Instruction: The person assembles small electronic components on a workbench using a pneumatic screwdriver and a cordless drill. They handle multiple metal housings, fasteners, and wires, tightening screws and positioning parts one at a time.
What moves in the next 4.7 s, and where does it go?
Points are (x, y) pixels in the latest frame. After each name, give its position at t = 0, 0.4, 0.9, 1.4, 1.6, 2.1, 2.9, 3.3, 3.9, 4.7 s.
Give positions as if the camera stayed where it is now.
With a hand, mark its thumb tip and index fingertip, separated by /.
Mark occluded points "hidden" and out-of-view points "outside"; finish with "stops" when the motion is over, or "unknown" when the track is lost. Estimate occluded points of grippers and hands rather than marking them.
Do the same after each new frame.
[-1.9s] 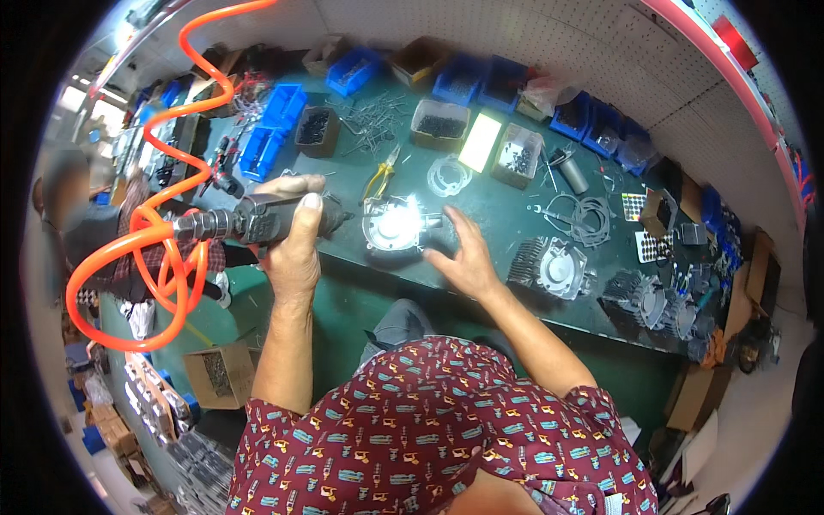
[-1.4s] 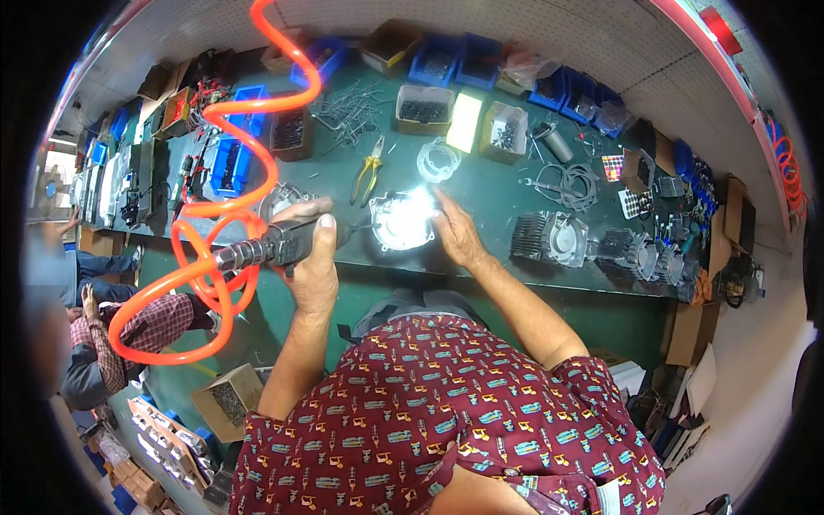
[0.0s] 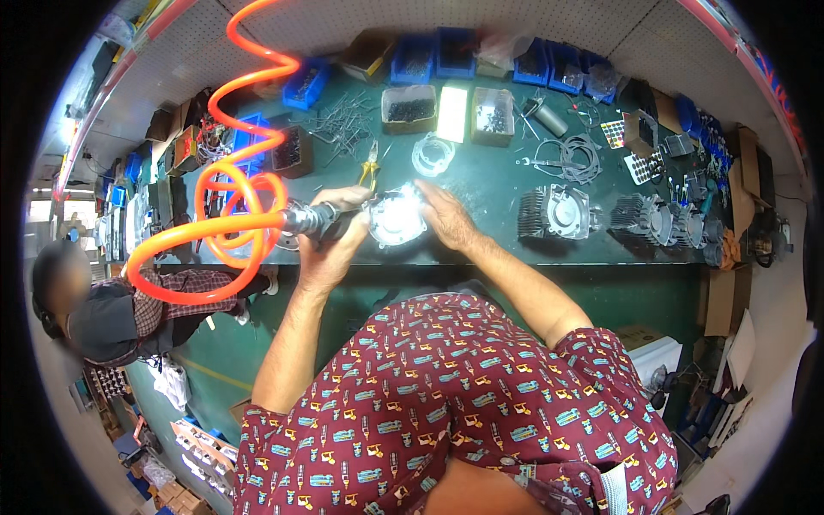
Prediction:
black pneumatic screwdriver with orange coiled hose: (327, 221) (332, 212) (326, 210) (326, 209) (335, 210) (343, 205) (321, 204) (316, 211) (260, 230) (256, 235)
finned silver metal housing: (398, 216) (399, 217) (397, 218) (397, 218) (388, 236) (388, 236) (392, 222) (394, 220) (391, 220) (387, 219)
left hand: (364, 216)/(355, 198) (369, 209)/(358, 196) (361, 205)/(353, 184) (366, 207)/(353, 184) (368, 212)/(351, 182) (331, 226)/(315, 213) (362, 204)/(352, 180) (355, 206)/(341, 200) (306, 214)/(290, 198) (292, 217)/(277, 207)
right hand: (423, 208)/(418, 181) (424, 208)/(418, 181) (423, 208)/(418, 181) (421, 209)/(418, 179) (372, 236)/(362, 189) (356, 237)/(350, 205) (408, 207)/(403, 175) (414, 209)/(408, 184) (398, 229)/(387, 217) (388, 226)/(388, 217)

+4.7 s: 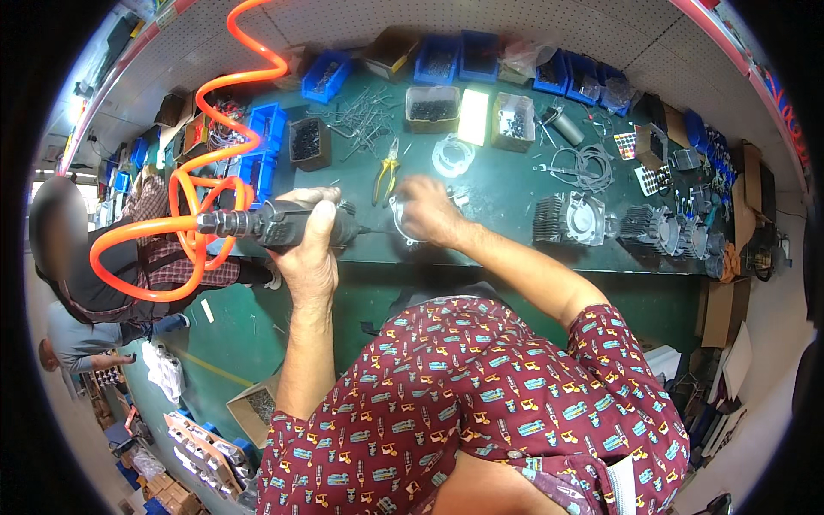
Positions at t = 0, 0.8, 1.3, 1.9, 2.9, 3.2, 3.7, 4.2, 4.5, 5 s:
black pneumatic screwdriver with orange coiled hose: (286, 224) (288, 224) (288, 227) (288, 231) (292, 234) (290, 231) (292, 231) (295, 232) (301, 234) (334, 219)
finned silver metal housing: (416, 216) (418, 215) (419, 215) (418, 215) (422, 216) (423, 216) (424, 218) (427, 221) (419, 223) (435, 211)
left hand: (326, 208)/(309, 196) (325, 207)/(309, 196) (329, 211)/(313, 200) (328, 216)/(313, 205) (328, 219)/(314, 208) (324, 217)/(310, 207) (330, 216)/(314, 205) (331, 217)/(316, 206) (339, 217)/(328, 207) (367, 215)/(353, 207)
right hand: (408, 224)/(409, 214) (406, 210)/(408, 202) (406, 209)/(407, 199) (411, 199)/(411, 190) (408, 217)/(406, 206) (410, 211)/(407, 203) (409, 219)/(409, 219) (408, 224)/(410, 221) (410, 219)/(410, 219) (413, 222)/(416, 218)

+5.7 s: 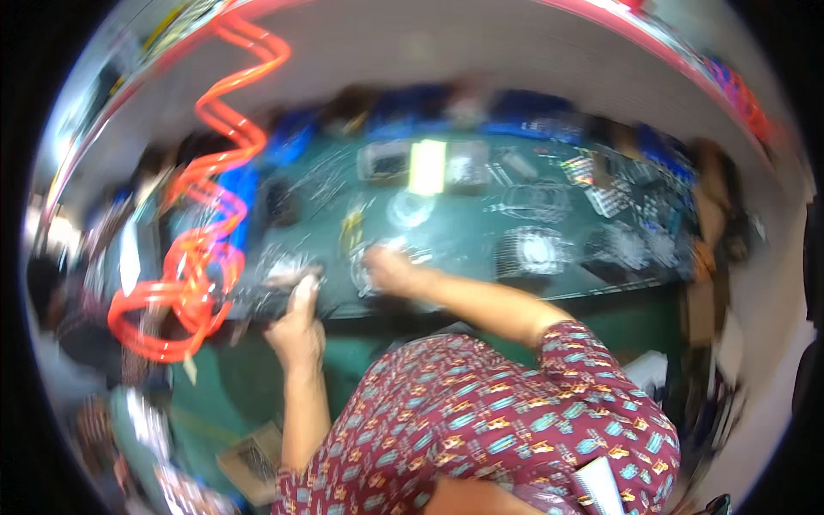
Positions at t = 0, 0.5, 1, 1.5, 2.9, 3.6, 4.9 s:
black pneumatic screwdriver with orange coiled hose: (266, 303) (315, 226) (403, 205) (409, 193) (426, 214) stops
finned silver metal housing: (384, 270) (378, 270) (378, 270) (378, 270) (378, 270) (367, 254) (367, 259)
teal cordless drill: hidden (665, 216) (665, 216) (661, 222) (325, 264) (296, 309) (289, 296)
left hand: (310, 279)/(295, 267) (324, 210)/(321, 206) (412, 206)/(404, 202) (413, 206)/(399, 209) (363, 270)/(354, 249) (311, 326)/(303, 317) (304, 317)/(295, 303)
right hand: (373, 272)/(369, 266) (444, 254)/(444, 246) (660, 285)/(658, 285) (650, 236)/(655, 236) (390, 285)/(384, 241) (365, 256)/(365, 225) (367, 252)/(362, 225)

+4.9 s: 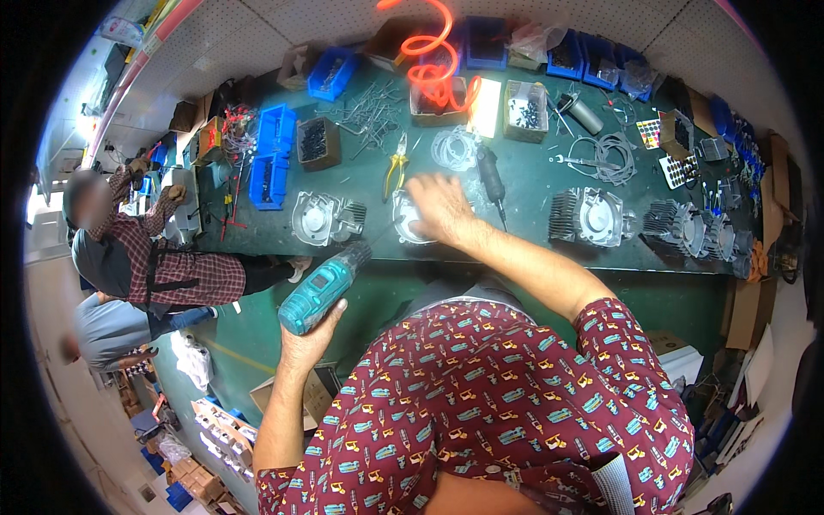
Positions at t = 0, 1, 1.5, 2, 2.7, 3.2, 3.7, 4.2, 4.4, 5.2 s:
finned silver metal housing: (418, 216) (420, 216) (416, 221) (415, 223) (413, 222) (414, 222) (414, 221) (417, 216) (421, 215) (437, 215)
teal cordless drill: (322, 291) (331, 225) (337, 213) (336, 212) (335, 216) (333, 219) (331, 215) (331, 228) (332, 226) (294, 281)
left hand: (342, 305)/(332, 289) (338, 257)/(334, 232) (336, 251)/(334, 227) (342, 249)/(339, 228) unknown
right hand: (418, 220)/(411, 188) (424, 226)/(411, 184) (424, 230)/(409, 187) (423, 230)/(410, 188) (422, 232)/(410, 187) (422, 231)/(411, 187) (423, 229)/(412, 187) (423, 229)/(412, 185) (424, 228)/(413, 183) (445, 232)/(453, 191)

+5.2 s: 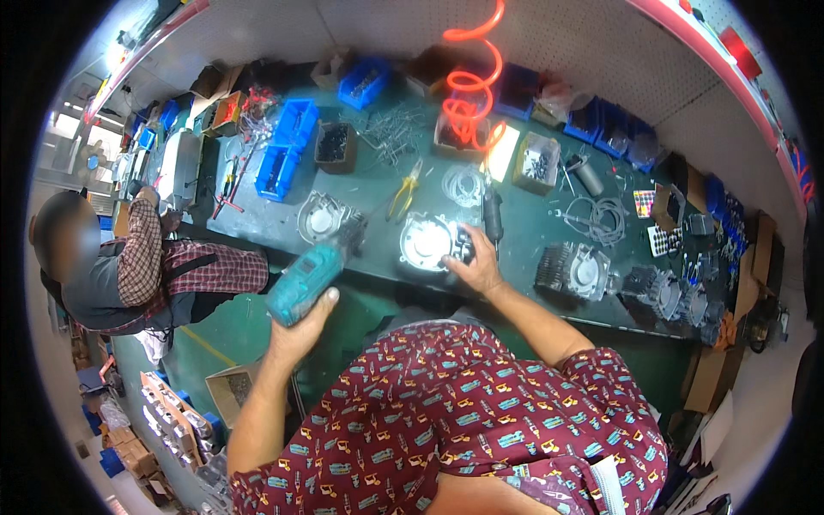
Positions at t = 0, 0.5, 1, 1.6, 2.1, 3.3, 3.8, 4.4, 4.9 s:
finned silver metal housing: (431, 243) (435, 135) (440, 238) (450, 228) (446, 226) (453, 241) (435, 225) (426, 224) (412, 219)
teal cordless drill: (310, 277) (320, 326) (313, 335) (321, 322) (249, 292) (271, 218) stops
red and black T-handle wrench: hidden hidden hidden hidden hidden (223, 213) (356, 220) (372, 210) (368, 185)
left hand: (333, 296)/(325, 274) (343, 343)/(340, 327) (331, 357)/(331, 342) (338, 334)/(330, 326) (263, 295)/(256, 283) (224, 218)/(215, 219) (352, 225)/(358, 219) (375, 218)/(374, 213) (376, 199)/(367, 194)
right hand: (445, 261)/(459, 223) (466, 115)/(474, 105) (455, 235)/(470, 218) (458, 247)/(476, 228) (460, 247)/(478, 221) (474, 251)/(488, 230) (453, 235)/(470, 211) (444, 231)/(459, 209) (428, 229)/(443, 205)

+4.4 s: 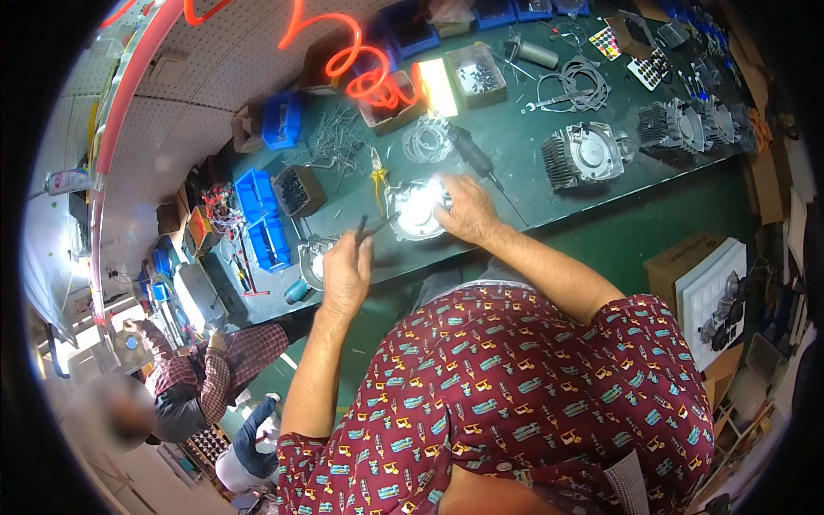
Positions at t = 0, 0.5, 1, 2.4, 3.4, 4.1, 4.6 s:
finned silver metal housing: (420, 210) (403, 214) (401, 220) (407, 216) stops
red and black T-handle wrench: (362, 234) (345, 214) (354, 225) (397, 249) (341, 251) (354, 245) (356, 239)
left hand: (369, 240)/(366, 235) (360, 222)/(350, 221) (360, 232)/(352, 228) (402, 255)/(394, 255) (361, 233)/(332, 219) (364, 228)/(371, 237) (370, 222)/(385, 231)
right hand: (439, 206)/(440, 176) (424, 214)/(423, 183) (422, 219)/(421, 188) (428, 202)/(427, 186) (425, 202)/(425, 180) (419, 221)/(423, 186) (422, 214)/(425, 182)

